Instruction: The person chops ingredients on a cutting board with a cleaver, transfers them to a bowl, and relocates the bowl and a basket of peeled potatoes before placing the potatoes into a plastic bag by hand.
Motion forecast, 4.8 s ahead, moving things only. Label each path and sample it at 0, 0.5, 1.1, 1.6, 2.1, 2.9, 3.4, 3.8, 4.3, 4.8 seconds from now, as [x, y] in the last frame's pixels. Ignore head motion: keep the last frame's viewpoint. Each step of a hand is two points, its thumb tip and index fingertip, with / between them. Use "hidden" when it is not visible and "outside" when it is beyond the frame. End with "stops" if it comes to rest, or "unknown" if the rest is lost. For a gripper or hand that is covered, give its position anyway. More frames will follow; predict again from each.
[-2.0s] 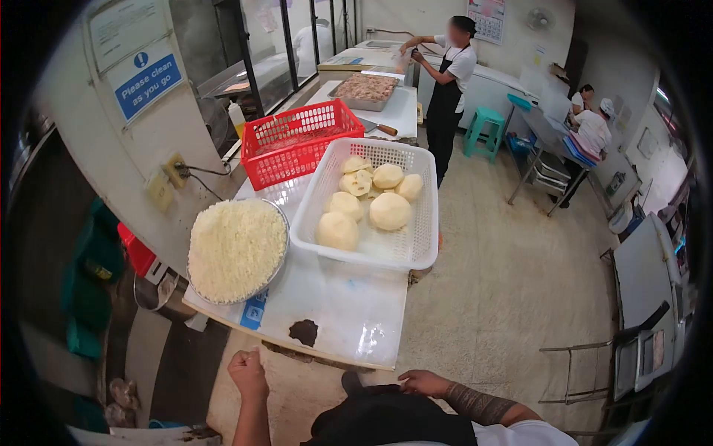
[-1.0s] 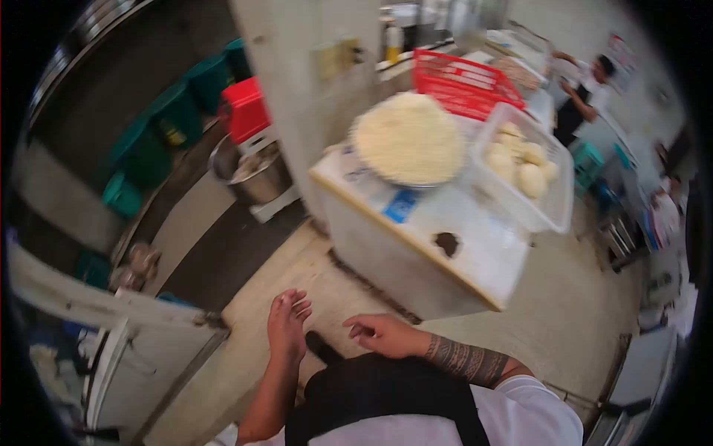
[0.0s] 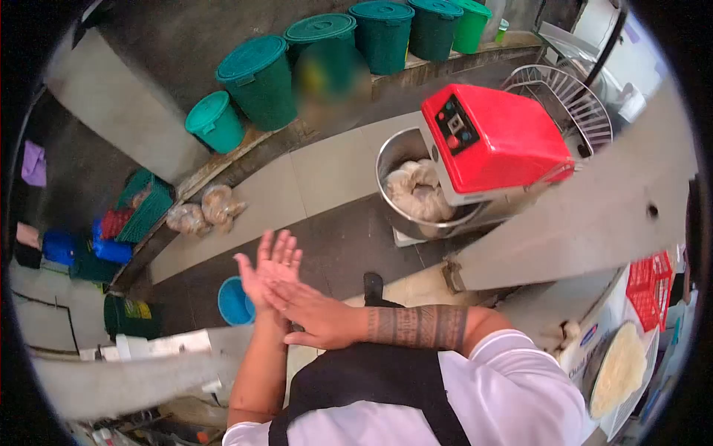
left hand: [236, 254]/[271, 232] [209, 121]/[212, 118] [308, 68]/[311, 68] [348, 42]/[349, 44] [387, 7]/[390, 6] outside outside outside outside outside
right hand: [287, 341]/[268, 291] [286, 141]/[281, 133] [345, 115]/[360, 100] [371, 28]/[376, 22] [406, 18]/[407, 19] [463, 6]/[464, 7] outside outside stops

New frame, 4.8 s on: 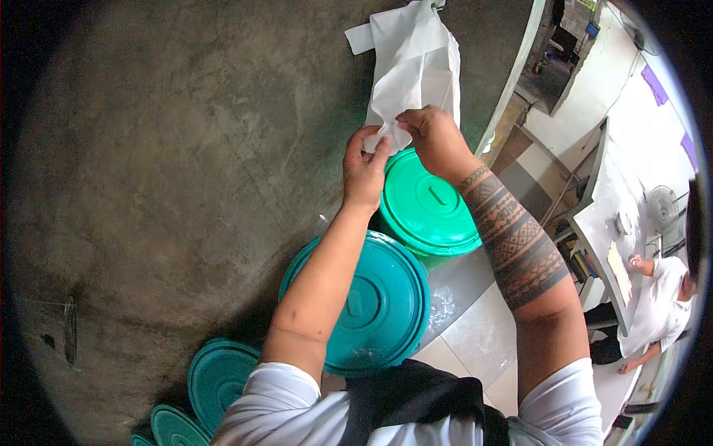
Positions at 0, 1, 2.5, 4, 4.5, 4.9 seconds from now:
white plastic bag: [392, 100] [408, 369] outside hidden hidden hidden
left hand: [387, 140]/[379, 128] [397, 376]/[387, 349] outside unknown
right hand: [409, 128]/[399, 124] [399, 331]/[395, 334] outside unknown

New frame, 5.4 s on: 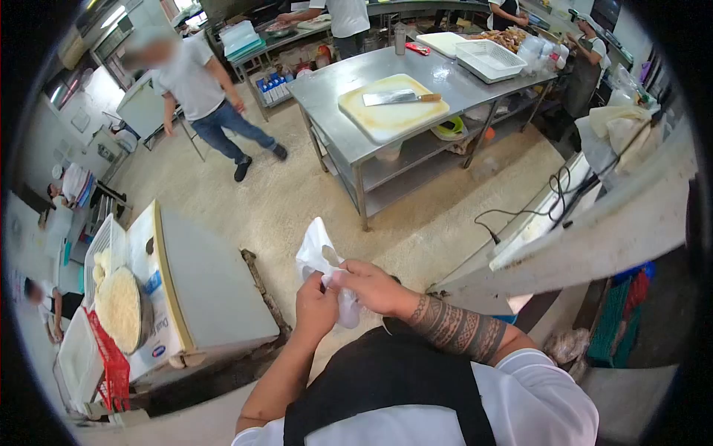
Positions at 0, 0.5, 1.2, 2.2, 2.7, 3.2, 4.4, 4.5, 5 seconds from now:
white plastic bag: [325, 268] [321, 171] [310, 97] [363, 97] [351, 110] [311, 154] [184, 215] [177, 205] [195, 193]
wooden-handled cleaver: [399, 98] [399, 98] [396, 101] [448, 42] [448, 47] [448, 47] hidden hidden hidden
left hand: [339, 279]/[335, 279] [267, 166]/[273, 156] [293, 90]/[295, 91] [354, 93]/[353, 93] [343, 112]/[339, 111] [323, 159]/[301, 151] [182, 237]/[179, 240] [174, 228]/[171, 230] [174, 212]/[170, 212]
right hand: [333, 274]/[338, 287] [378, 169]/[382, 171] [424, 100]/[417, 92] [441, 42]/[440, 44] [423, 39]/[424, 40] [318, 137]/[306, 139] [176, 194]/[169, 195] [174, 185]/[166, 186] [209, 180]/[212, 175]

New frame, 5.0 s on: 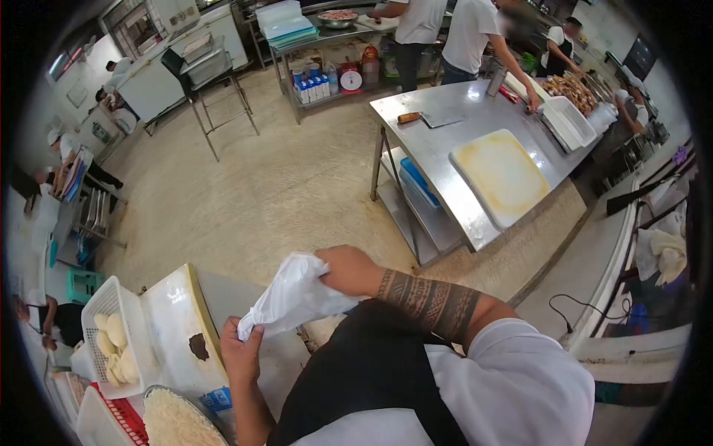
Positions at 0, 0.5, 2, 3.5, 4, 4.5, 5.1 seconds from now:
white plastic bag: [295, 297] [309, 324] [292, 248] [152, 206] [153, 247] [133, 252] [103, 232]
large peeled potato: [117, 330] [117, 330] [117, 330] [117, 330] [117, 330] [119, 335] [121, 315]
left hand: [260, 326]/[250, 325] [272, 357]/[274, 343] [270, 273]/[254, 258] [153, 213]/[146, 230] [155, 234]/[154, 247] [131, 242]/[133, 256] [98, 233]/[104, 250]
right hand: [320, 277]/[319, 265] [331, 299]/[323, 279] [319, 237]/[299, 220] [141, 174]/[125, 184] [102, 289]/[88, 305] [121, 319]/[119, 341] [120, 303]/[122, 331]

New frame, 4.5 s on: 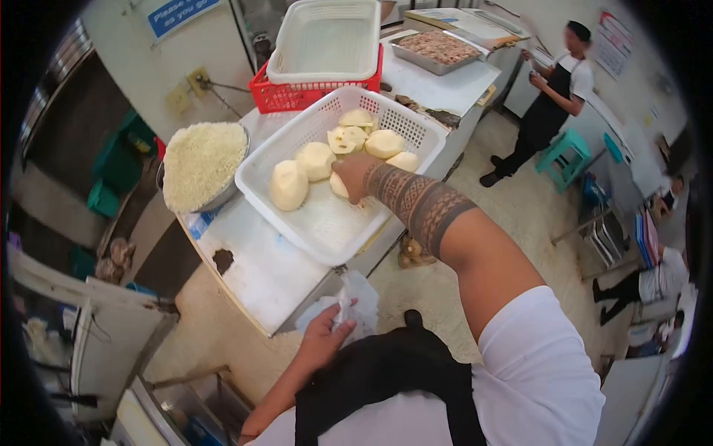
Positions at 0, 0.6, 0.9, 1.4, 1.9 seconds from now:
white plastic bag: [345, 309] [399, 307] [396, 322] [389, 342] [382, 336]
large peeled potato: [343, 182] [331, 214] [323, 218] [366, 305] [394, 339]
left hand: [354, 322]/[353, 301] [363, 310]/[351, 288] [363, 325]/[350, 302] [345, 332]/[320, 301] [350, 372]/[326, 342]
right hand: [356, 202]/[346, 173] [334, 227]/[332, 193] [327, 230]/[311, 198] [378, 327]/[350, 283] [394, 273]/[381, 248]

